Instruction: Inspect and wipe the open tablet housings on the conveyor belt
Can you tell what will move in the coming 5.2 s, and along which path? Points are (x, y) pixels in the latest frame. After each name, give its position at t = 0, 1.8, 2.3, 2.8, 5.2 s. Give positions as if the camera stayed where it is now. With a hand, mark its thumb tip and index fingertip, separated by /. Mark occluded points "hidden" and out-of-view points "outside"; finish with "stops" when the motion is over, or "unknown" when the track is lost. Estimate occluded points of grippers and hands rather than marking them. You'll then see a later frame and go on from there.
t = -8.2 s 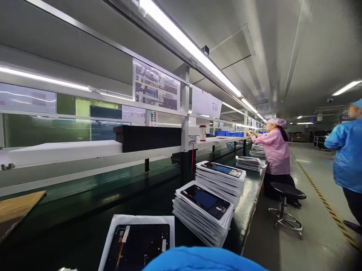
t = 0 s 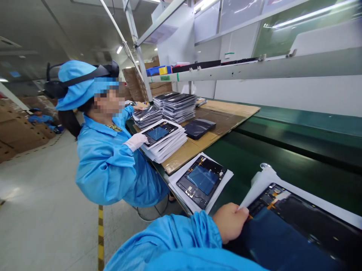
black tablet housing: (294, 237) hidden (177, 184) hidden (215, 200)
white protective sheet: (261, 184) hidden (219, 207) hidden (239, 215)
small white wiping cloth: hidden (275, 172) (271, 169) (223, 183) (273, 172)

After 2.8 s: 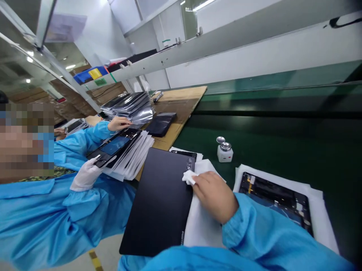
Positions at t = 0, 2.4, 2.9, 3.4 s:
black tablet housing: hidden (190, 196) (179, 174) (178, 176)
black tablet housing: (277, 205) (277, 205) (277, 205) (284, 233)
white protective sheet: hidden (213, 196) (177, 205) (180, 206)
small white wiping cloth: (189, 178) (226, 144) stops
right hand: (193, 189)/(188, 185) (222, 195)/(219, 189) (356, 265)/(345, 257) (329, 243)/(322, 237)

